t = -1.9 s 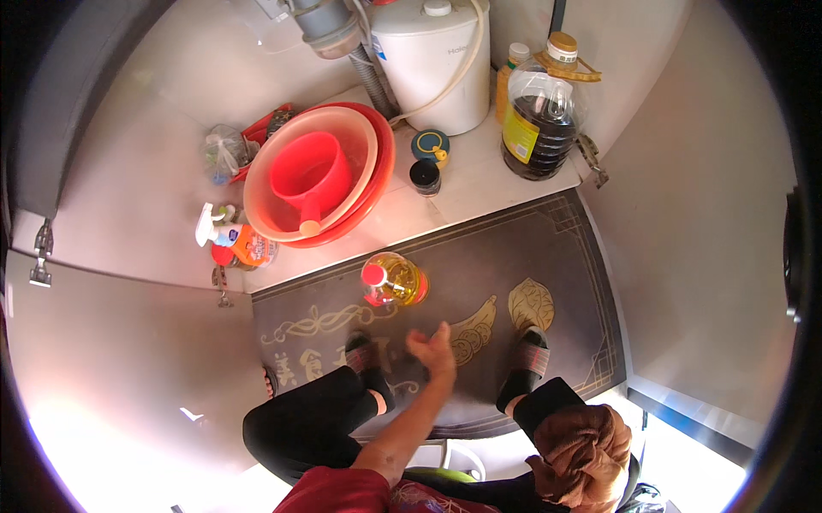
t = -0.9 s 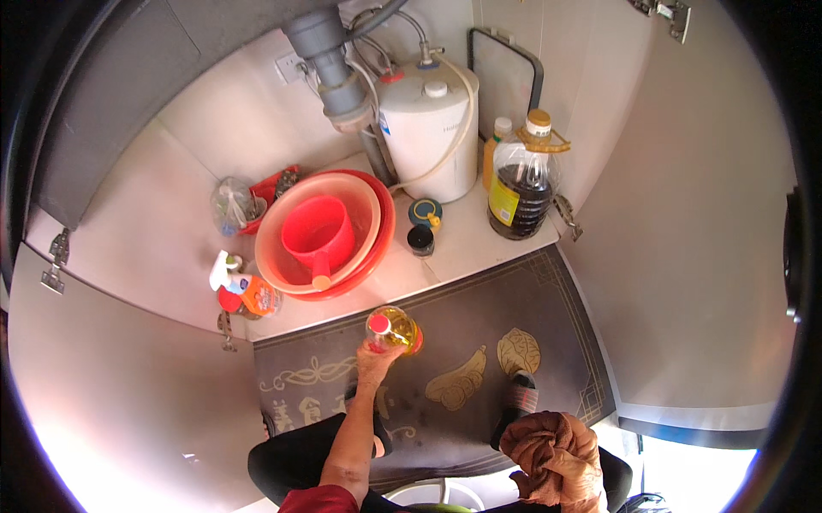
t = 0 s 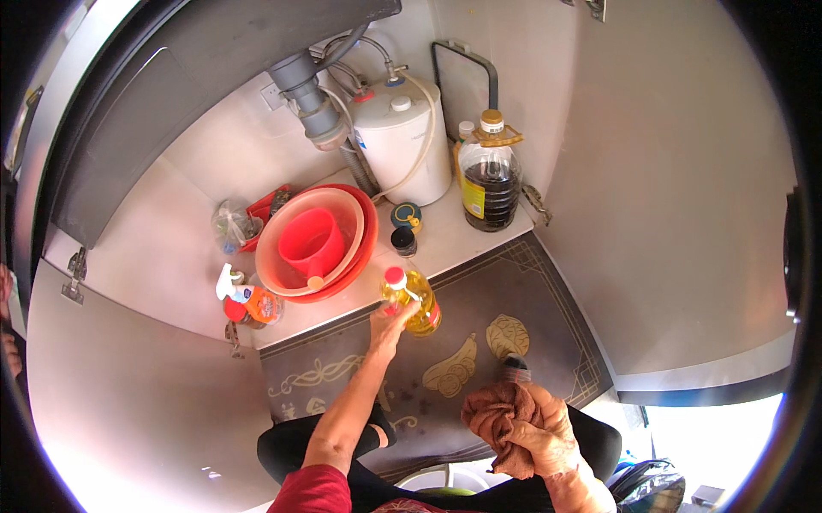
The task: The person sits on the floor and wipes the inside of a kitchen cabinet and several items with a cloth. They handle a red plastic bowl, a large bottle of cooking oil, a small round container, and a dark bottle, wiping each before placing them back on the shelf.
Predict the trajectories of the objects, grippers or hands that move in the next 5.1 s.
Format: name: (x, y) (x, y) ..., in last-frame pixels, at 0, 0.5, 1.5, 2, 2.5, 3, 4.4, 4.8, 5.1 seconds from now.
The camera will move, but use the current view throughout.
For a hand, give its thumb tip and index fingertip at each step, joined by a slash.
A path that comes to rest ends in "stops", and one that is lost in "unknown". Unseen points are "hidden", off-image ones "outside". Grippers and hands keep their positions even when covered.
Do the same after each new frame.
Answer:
yellow oil bottle with red cap: (412, 301) (437, 232) (423, 223) stops
large jug of dark oil with gold cap: (491, 180) (491, 180) (488, 180) (503, 184) (520, 307) (467, 387) (449, 375) (449, 385) (449, 373)
brown cloth: (501, 423) (496, 414) (528, 393) (580, 372) (591, 360) (531, 368) (473, 349) (450, 358) (432, 327)
left hand: (414, 303)/(406, 307) (444, 223)/(433, 222) (473, 137)/(486, 134) (483, 133)/(492, 134) (502, 240)/(501, 249) (445, 360)/(441, 360) (435, 387)/(429, 352) (442, 389)/(431, 353) (438, 394)/(432, 357)
right hand: (502, 427)/(500, 394) (506, 422)/(501, 403) (544, 401)/(535, 387) (583, 377)/(577, 353) (599, 351)/(598, 331) (540, 356)/(542, 330) (475, 349)/(473, 338) (451, 351)/(434, 337) (437, 332)/(421, 325)

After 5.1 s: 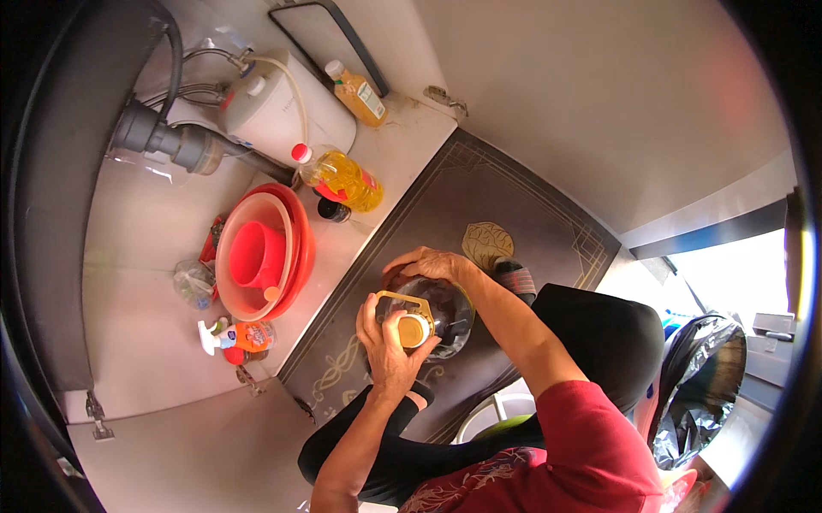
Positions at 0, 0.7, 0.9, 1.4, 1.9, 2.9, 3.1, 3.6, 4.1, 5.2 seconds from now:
large jug of dark oil with gold cap: (430, 318) (431, 322) (427, 329) (427, 336) (408, 351) (408, 351) (408, 351) (403, 350) (423, 329) (408, 328)
brown cloth: (401, 276) (472, 296) (462, 310) (420, 272) (417, 337) (357, 361) (354, 373) (333, 389) (395, 329) (424, 298)
left hand: (433, 342)/(403, 311) (433, 333)/(399, 305) (432, 332)/(396, 304) (435, 334)/(398, 301) (373, 321)/(360, 294) (349, 367)/(354, 337) (316, 361)/(330, 359) (322, 377)/(326, 385) (395, 328)/(401, 318) (421, 284)/(434, 282)
right hand: (408, 278)/(390, 278) (474, 288)/(471, 277) (467, 304)/(469, 285) (432, 283)/(423, 266) (423, 335)/(414, 324) (367, 348)/(353, 321) (372, 354)/(371, 345) (375, 329)/(357, 322) (404, 305)/(387, 296) (412, 313)/(389, 305)

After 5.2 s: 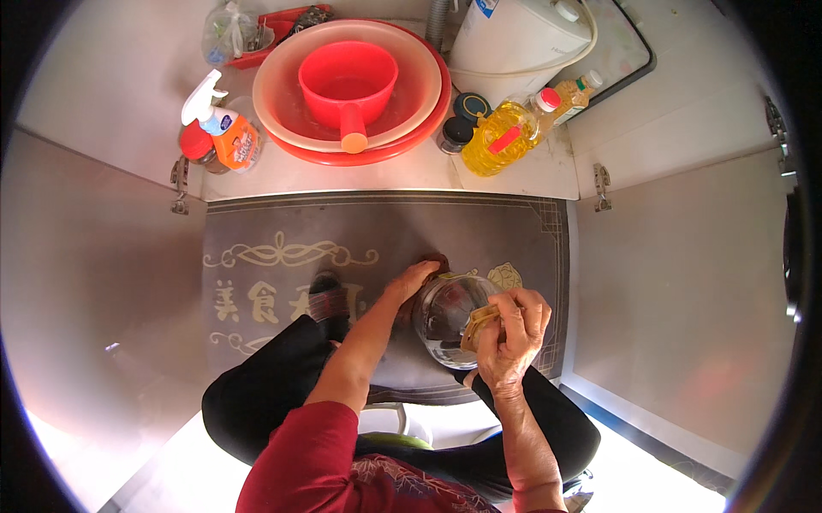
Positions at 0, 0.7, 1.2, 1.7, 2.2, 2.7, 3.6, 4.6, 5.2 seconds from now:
large jug of dark oil with gold cap: (460, 321) (458, 333) (455, 323) (460, 333) (460, 338) (454, 325) (474, 339) (461, 315) (489, 367)
brown cloth: (424, 276) (454, 290) (414, 297) (424, 340) (447, 271) (416, 280) (433, 298) (429, 315) (535, 381)
left hand: (438, 265)/(442, 271) (463, 303)/(464, 280) (405, 286)/(415, 282) (414, 318)/(441, 313) (453, 282)/(447, 268) (414, 263)/(423, 267) (445, 316)/(421, 294) (432, 340)/(420, 311) (540, 391)/(543, 363)
right hand: (498, 323)/(495, 300) (499, 314)/(496, 294) (500, 314)/(495, 293) (500, 304)/(495, 287) (492, 308)/(492, 288) (490, 313)/(487, 289) (474, 303)/(483, 290) (508, 276)/(503, 275) (532, 401)/(551, 368)

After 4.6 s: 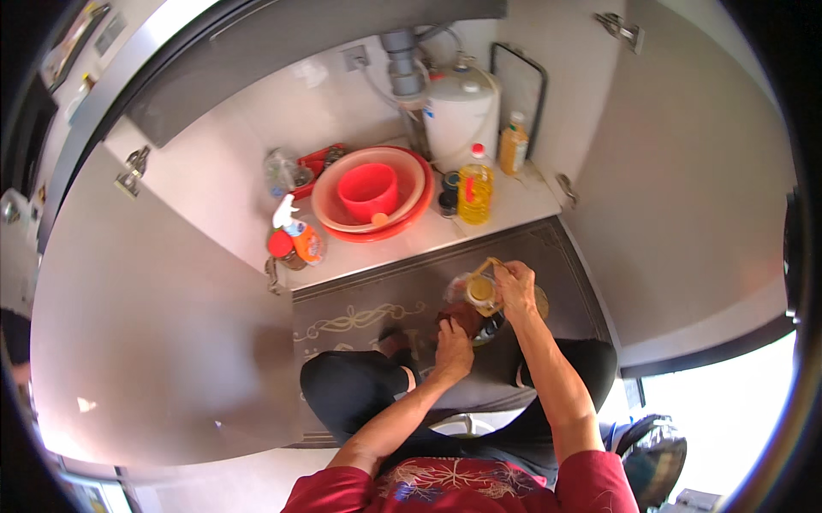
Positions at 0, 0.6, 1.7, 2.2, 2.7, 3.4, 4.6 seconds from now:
large jug of dark oil with gold cap: (477, 305) (485, 308) (479, 323) (481, 341) (476, 343) (475, 321) (504, 293)
brown cloth: (460, 319) (530, 315) (457, 299) (427, 319) (460, 310) (460, 312) (458, 351)
left hand: (468, 337)/(453, 319) (525, 310)/(538, 307) (461, 355)/(460, 318) (461, 395)/(471, 375) (455, 405)/(464, 385) (440, 349)/(428, 317) (470, 301)/(448, 275)
right hand: (496, 265)/(496, 268) (533, 329)/(544, 306) (466, 295)/(464, 289) (440, 321)/(428, 320) (467, 307)/(461, 303) (458, 322)/(461, 313) (479, 337)/(475, 335)

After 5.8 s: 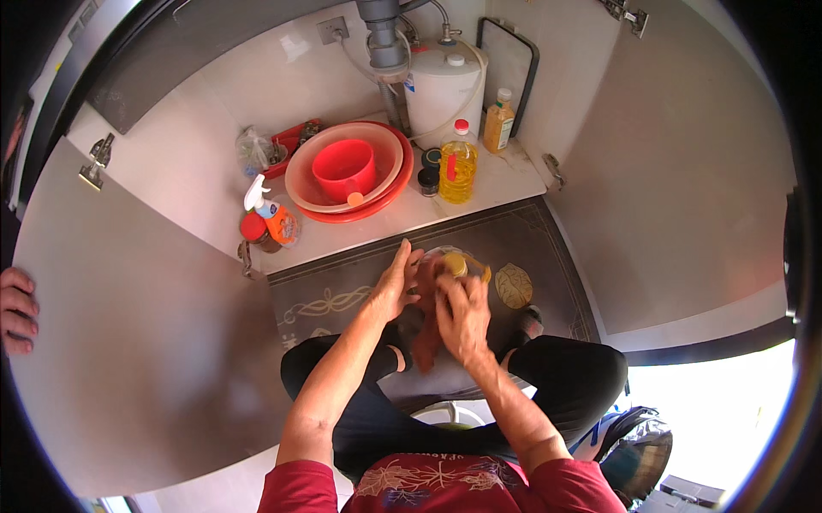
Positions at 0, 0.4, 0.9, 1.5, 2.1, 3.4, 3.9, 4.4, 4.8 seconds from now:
large jug of dark oil with gold cap: (450, 278) (450, 278) (445, 286) (468, 289) (475, 284) (446, 300) stops
brown cloth: (428, 308) (450, 271) (485, 270) (481, 296) (510, 254) (503, 129) (517, 153) (580, 163) (541, 234)
small orange-filled bottle with white cap: (498, 123) (498, 123) (498, 123) (498, 123) (498, 123) (507, 133) (521, 169) (528, 212) (491, 220)
left hand: (402, 241)/(424, 252) (428, 255)/(443, 256) (474, 290)/(448, 251) (479, 296)/(447, 244) (475, 296)/(465, 250) (417, 235)/(423, 224) (426, 234)/(430, 215) (546, 249)/(527, 187) (524, 261)/(508, 203)
right hand: (437, 300)/(437, 284) (463, 245)/(470, 243) (496, 268)/(493, 260) (475, 303)/(484, 293) (511, 237)/(504, 239) (499, 107)/(502, 100) (520, 154)/(519, 145) (582, 172)/(581, 139) (551, 237)/(577, 196)

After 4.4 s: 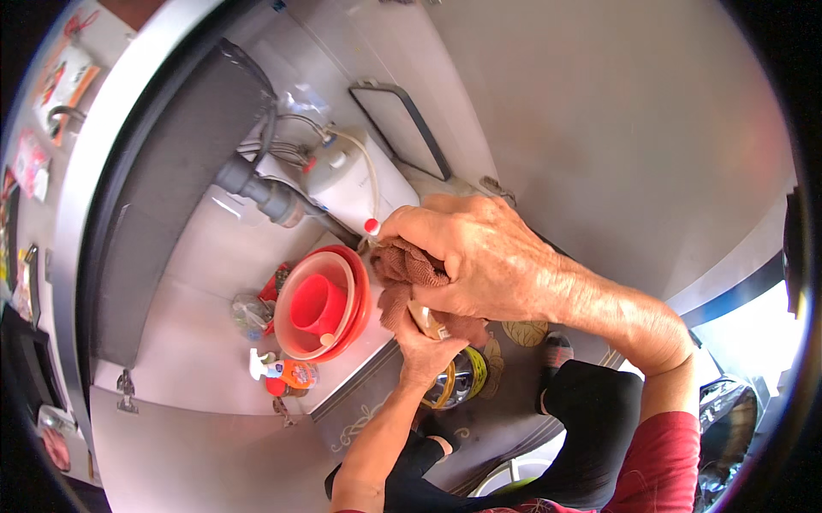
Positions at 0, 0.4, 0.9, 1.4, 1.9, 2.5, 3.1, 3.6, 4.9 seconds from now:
brown cloth: (414, 267) (402, 378) (354, 346) (402, 437) (436, 408) (389, 411) (358, 448) (285, 413) (344, 456)
small orange-filled bottle with white cap: (426, 318) (397, 347) (417, 395) (350, 377) (342, 391) (337, 387) (328, 394) (382, 425) (350, 426)
left hand: (480, 327)/(426, 279) (445, 368)/(396, 326) (439, 455)/(406, 373) (389, 442)/(356, 369) (334, 424)/(333, 363) (376, 427)/(322, 376) (371, 423)/(308, 378) (408, 464)/(332, 402) (377, 460)/(333, 397)
right hand: (422, 276)/(402, 236) (417, 373)/(423, 316) (361, 353)/(351, 330) (408, 436)/(400, 421) (435, 394)/(406, 372) (368, 411)/(357, 394) (354, 459)/(334, 412) (291, 414)/(266, 382) (317, 450)/(321, 429)

